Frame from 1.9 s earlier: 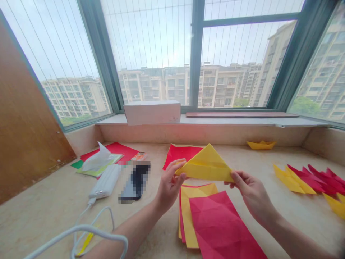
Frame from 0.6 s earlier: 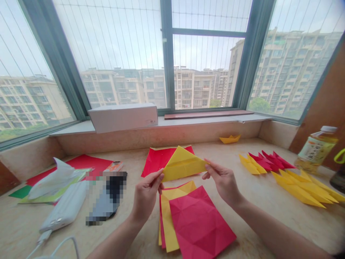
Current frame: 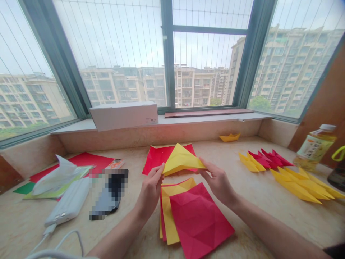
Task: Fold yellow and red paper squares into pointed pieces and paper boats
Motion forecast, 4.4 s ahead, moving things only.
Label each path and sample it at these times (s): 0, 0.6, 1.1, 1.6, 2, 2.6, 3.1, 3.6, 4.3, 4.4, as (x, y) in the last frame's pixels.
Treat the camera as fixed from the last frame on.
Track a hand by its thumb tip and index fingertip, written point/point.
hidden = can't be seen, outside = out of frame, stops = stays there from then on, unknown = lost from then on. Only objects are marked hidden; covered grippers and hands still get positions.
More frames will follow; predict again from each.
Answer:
yellow origami paper boat: (181, 160) (182, 160) (189, 156) (177, 159) (180, 164) (190, 175) (197, 183) (184, 170) (192, 178) (192, 178)
left hand: (162, 175)/(167, 163) (171, 178)/(172, 168) (181, 170)/(183, 168) (188, 177)/(188, 168) (183, 175)/(184, 172) (191, 183)/(186, 181) (198, 192)/(198, 197) (186, 177)/(188, 174) (183, 176)/(184, 175) (183, 176)/(184, 179)
right hand: (201, 169)/(197, 159) (205, 168)/(198, 160) (210, 164)/(202, 159) (193, 184)/(180, 171) (197, 173)/(194, 160) (199, 170)/(194, 173) (205, 164)/(202, 172) (198, 186)/(191, 172) (206, 172)/(201, 182) (206, 170)/(201, 176)

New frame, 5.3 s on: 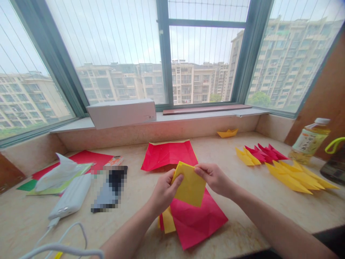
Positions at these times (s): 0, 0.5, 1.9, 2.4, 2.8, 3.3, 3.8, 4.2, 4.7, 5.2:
yellow origami paper boat: (189, 183) (192, 186) (188, 174) (187, 179) (187, 180) (187, 174) (188, 178) (192, 179) (191, 180) (187, 175)
left hand: (185, 176)/(185, 181) (186, 180)/(187, 163) (191, 185)/(193, 172) (187, 176)/(190, 179) (188, 176)/(188, 181) (191, 181)/(184, 176) (190, 183)/(184, 179) (191, 185)/(187, 179) (191, 182)/(186, 182) (190, 179)/(181, 166)
right hand: (195, 170)/(191, 179) (193, 168)/(189, 163) (189, 177)/(190, 178) (189, 176)/(199, 183) (190, 177)/(199, 196) (191, 185)/(180, 182) (192, 179)/(180, 171) (195, 180)/(189, 174) (193, 176)/(194, 174) (191, 177)/(201, 173)

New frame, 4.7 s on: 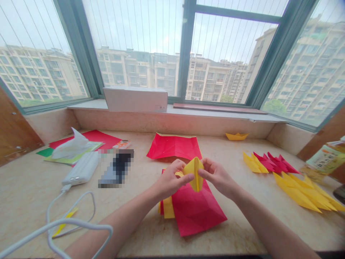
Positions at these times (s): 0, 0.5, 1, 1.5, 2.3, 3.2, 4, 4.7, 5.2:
yellow origami paper boat: (195, 173) (192, 168) (191, 177) (190, 166) (195, 175) (200, 170) (201, 179) (195, 193) (202, 195)
left hand: (195, 175)/(189, 174) (194, 173)/(186, 158) (194, 171)/(189, 175) (190, 166)/(190, 158) (194, 178)/(193, 172) (193, 172)/(188, 167) (194, 174)/(196, 164) (198, 192)/(197, 193) (212, 198)/(210, 195)
right hand: (198, 170)/(199, 169) (196, 171)/(205, 169) (191, 175)/(191, 171) (199, 176)/(196, 181) (193, 170)/(191, 168) (214, 158)/(212, 156) (215, 160)/(211, 157) (207, 170)/(207, 165) (213, 161)/(214, 158)

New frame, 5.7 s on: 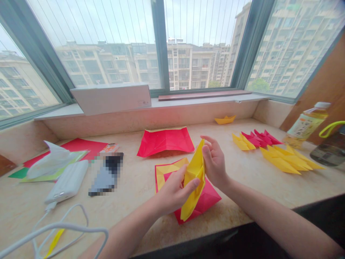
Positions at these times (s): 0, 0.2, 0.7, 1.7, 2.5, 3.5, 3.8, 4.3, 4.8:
yellow origami paper boat: (194, 181) (195, 181) (196, 184) (186, 162) (188, 160) (190, 144) (192, 144) (196, 148) (187, 148)
left hand: (201, 180)/(200, 177) (198, 176)/(200, 175) (204, 184)/(203, 186) (194, 170)/(196, 179) (196, 177)/(195, 183) (187, 165)/(188, 177) (186, 165)/(187, 176) (184, 167)/(182, 178) (173, 159)/(173, 161)
right hand: (204, 146)/(201, 139) (205, 147)/(202, 140) (199, 151)/(203, 144) (189, 158)/(193, 171) (188, 164)/(193, 178) (192, 159)/(196, 174) (191, 160)/(195, 175) (207, 143)/(201, 159) (210, 136)/(202, 132)

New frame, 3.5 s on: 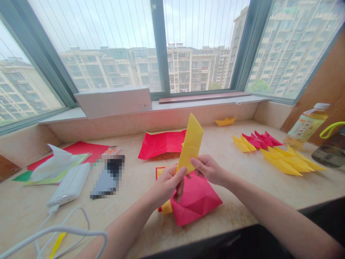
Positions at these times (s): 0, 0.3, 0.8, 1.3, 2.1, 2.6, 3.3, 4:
yellow origami paper boat: (190, 146) (192, 146) (196, 150) (187, 150) (182, 157) (185, 151) (186, 161) (186, 158)
left hand: (187, 167)/(188, 179) (187, 167)/(187, 178) (184, 170)/(183, 180) (174, 161)/(173, 163) (175, 164)/(178, 164) (182, 162)/(178, 153) (180, 160)/(183, 159) (181, 160)/(182, 157)
right hand: (192, 161)/(197, 176) (191, 162)/(196, 177) (207, 145)/(201, 161) (210, 138)/(202, 134) (192, 160)/(187, 160) (191, 159)/(192, 161) (189, 161)/(194, 168) (186, 164)/(191, 168)

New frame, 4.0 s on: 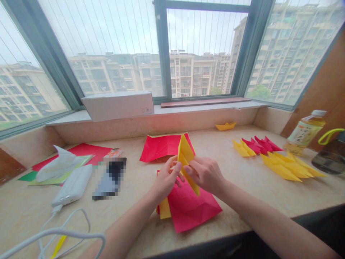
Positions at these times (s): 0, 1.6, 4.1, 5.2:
yellow origami paper boat: (187, 162) (174, 160) (233, 127) hidden
left hand: (182, 163)/(183, 160) (176, 158)/(175, 161) (182, 176)/(184, 182) (176, 170)/(176, 177)
right hand: (187, 167)/(191, 172) (184, 168)/(182, 154) (217, 130)/(221, 127) unknown

